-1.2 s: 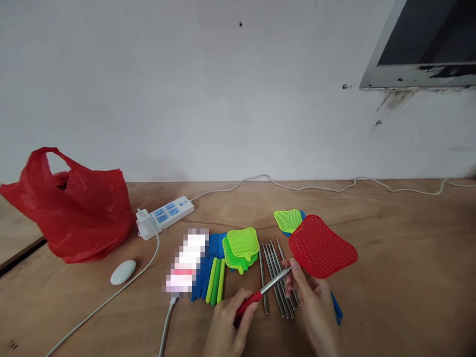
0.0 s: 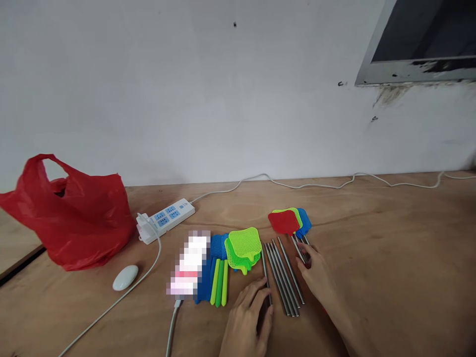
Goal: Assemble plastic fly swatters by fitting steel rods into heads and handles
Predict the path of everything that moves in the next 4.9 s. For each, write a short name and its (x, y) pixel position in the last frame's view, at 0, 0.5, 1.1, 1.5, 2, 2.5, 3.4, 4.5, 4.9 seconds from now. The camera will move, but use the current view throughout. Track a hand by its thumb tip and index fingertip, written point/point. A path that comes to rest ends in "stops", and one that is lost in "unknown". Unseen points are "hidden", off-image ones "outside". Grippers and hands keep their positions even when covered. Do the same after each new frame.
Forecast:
lime plastic handle: (225, 283) (225, 283) (225, 283) (231, 287) (247, 292) (249, 289) (250, 295) (275, 292) (277, 291)
steel rod: (266, 278) (266, 278) (266, 278) (271, 286) (297, 266) (300, 267) (286, 270) (281, 267) (287, 264)
left hand: (268, 309)/(277, 295) (221, 283)/(226, 280) (227, 281)/(222, 286) (229, 286)/(225, 293) (240, 295)/(242, 297) (242, 296)/(243, 296) (244, 299)/(244, 299) (238, 294)/(242, 298) (243, 265)/(246, 260)
right hand: (299, 257)/(294, 245) (291, 258)/(287, 251) (265, 280)/(273, 286) (270, 286)/(274, 292) (296, 263)/(300, 269) (282, 258)/(282, 267) (279, 258)/(273, 258) (276, 265)/(274, 272) (278, 263)/(279, 272)

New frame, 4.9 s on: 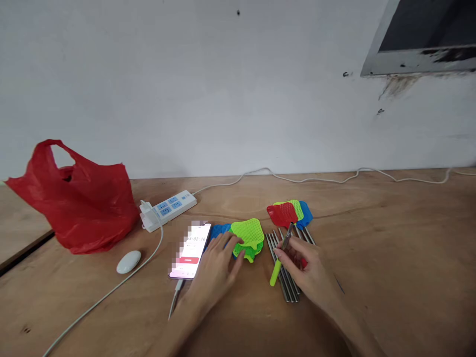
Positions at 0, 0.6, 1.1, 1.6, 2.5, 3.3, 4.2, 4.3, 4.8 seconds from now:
lime plastic handle: (275, 273) (276, 272) (305, 266) (304, 265) (307, 264) (325, 270) (327, 284) (327, 286) (328, 293)
steel rod: (285, 245) (278, 237) (279, 254) (278, 254) (281, 253) (282, 248) (306, 241) (311, 240) (301, 245)
lime swatter head: (248, 232) (247, 232) (244, 228) (243, 228) (242, 225) (241, 227) (268, 211) (284, 205) (283, 213)
left hand: (242, 251)/(245, 247) (248, 246)/(239, 234) (246, 241)/(240, 222) (246, 242)/(241, 220) (248, 239)/(238, 213) (243, 225)/(234, 209) (241, 227)/(240, 213) (244, 229)/(245, 220) (258, 261)/(254, 237)
right hand: (277, 249)/(278, 258) (273, 251)/(283, 267) (292, 263)/(288, 271) (283, 257)/(289, 271) (283, 252)/(292, 269) (285, 251)/(288, 261) (308, 242)/(306, 251) (311, 241)/(305, 239) (299, 246)/(294, 245)

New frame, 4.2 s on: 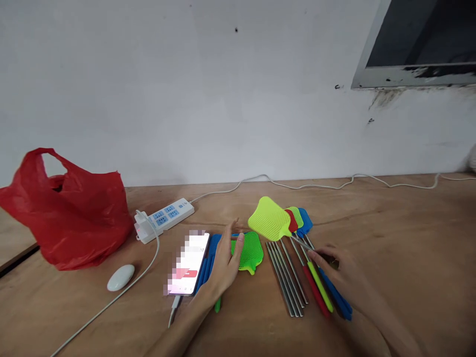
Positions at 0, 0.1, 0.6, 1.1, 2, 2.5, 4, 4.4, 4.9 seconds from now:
lime plastic handle: (332, 295) (332, 297) (334, 305) (328, 302) stops
steel rod: (309, 250) (315, 249) (304, 254) (299, 257) stops
lime swatter head: (269, 219) (285, 213) (284, 221) (279, 225) stops
green swatter head: (248, 250) (248, 250) (248, 250) (248, 250) (248, 249) (247, 245) (246, 234) (249, 237) (250, 234)
steel rod: (278, 280) (278, 280) (278, 280) (278, 280) (278, 278) (286, 263) (283, 268) (286, 270) (287, 269)
left hand: (242, 236)/(241, 222) (245, 238)/(245, 228) (260, 272)/(255, 246) (254, 276)/(251, 243) (254, 274)/(249, 233) (243, 236)/(243, 227) (238, 229)/(232, 220) (241, 232)/(235, 222) (239, 231)/(237, 220)
right hand: (311, 250)/(309, 260) (314, 250)/(307, 247) (302, 254)/(296, 254) (291, 265)/(290, 267) (280, 276)/(283, 283) (288, 271)/(288, 273) (284, 270)/(292, 287) (280, 270)/(299, 293) (281, 266)/(293, 286)

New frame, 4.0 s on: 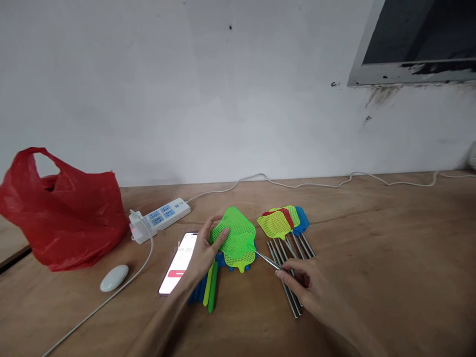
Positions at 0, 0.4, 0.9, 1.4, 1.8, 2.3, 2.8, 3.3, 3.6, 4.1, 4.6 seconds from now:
green swatter head: (234, 233) (236, 235) (238, 233) (248, 216) (253, 210) (294, 199) (336, 214) (336, 215) (321, 225) (315, 228) (353, 224)
steel rod: (277, 268) (280, 270) (281, 269) (280, 259) (283, 253) (291, 263) (284, 251) (281, 249) (273, 254) (269, 258) (286, 272)
green plastic handle: (213, 288) (213, 288) (213, 288) (213, 288) (215, 285) (246, 272) (245, 269) (242, 266) (241, 265) (242, 269) (239, 302)
left hand: (232, 229)/(227, 220) (235, 231)/(230, 222) (233, 230)/(232, 219) (221, 268)/(218, 256) (224, 282)/(222, 266) (266, 276)/(252, 282) (258, 275)/(258, 281) (257, 269)/(253, 281) (256, 268)/(253, 280) (262, 272)/(255, 284) unknown
right hand: (278, 270)/(286, 287) (274, 270)/(293, 293) (275, 266)/(287, 287) (275, 252)/(284, 272) (276, 249)/(277, 263) (285, 241)/(286, 241) (298, 233)/(294, 239) (295, 236)/(289, 239) (276, 249)/(272, 252) (280, 247)/(276, 248) (315, 245)/(316, 250)

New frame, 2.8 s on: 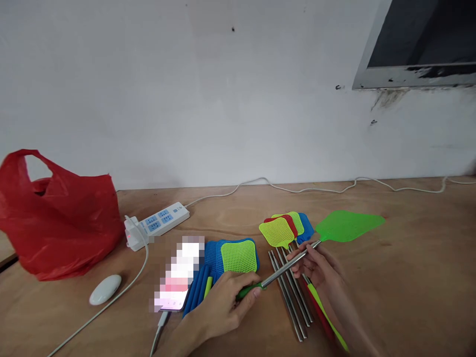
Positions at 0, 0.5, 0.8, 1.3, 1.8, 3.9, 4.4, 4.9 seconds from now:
green swatter head: (347, 225) (347, 226) (330, 238) (324, 240) (367, 238) (337, 245) (324, 247) (316, 232)
steel rod: (289, 265) (286, 263) (276, 268) (273, 273) (292, 290) (274, 284) (276, 283) (289, 284)
green plastic handle: (246, 293) (244, 290) (244, 290) (245, 294) (239, 333) (235, 312) (246, 309) (275, 325)
right hand: (305, 246)/(300, 251) (301, 249)/(294, 251) (280, 263)/(276, 265) (284, 260)/(280, 260) (324, 260)/(324, 264) (299, 260)/(291, 264) (299, 261)/(287, 263) (292, 260)/(285, 275)

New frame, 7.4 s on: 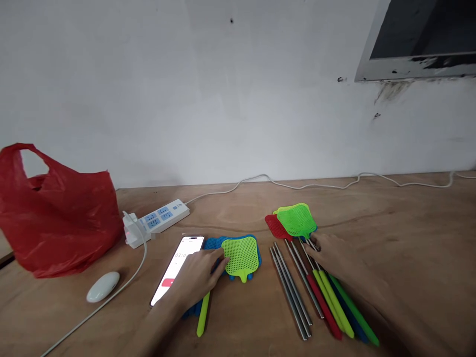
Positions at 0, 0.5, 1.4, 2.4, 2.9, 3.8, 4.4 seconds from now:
green swatter head: (297, 220) (284, 217) (280, 221) stops
green plastic handle: (355, 312) (356, 301) (357, 283) hidden hidden hidden hidden
steel rod: (294, 283) (294, 283) (299, 282) (302, 265) (304, 264) (303, 264) (297, 251)
lime plastic handle: (203, 311) (203, 311) (203, 311) (204, 309) (211, 324) (215, 327) (236, 284)
left hand: (227, 257)/(218, 272) (227, 257)/(218, 272) (221, 254)/(213, 267) (204, 286)/(209, 280) (217, 296)/(214, 285) (218, 325)/(213, 294) (239, 281)/(240, 263)
right hand: (306, 243)/(312, 252) (305, 241)/(313, 245) (292, 265)/(294, 267) (299, 248)/(306, 253) (299, 242)/(301, 247) (297, 243)/(300, 247) (297, 234)/(299, 241)

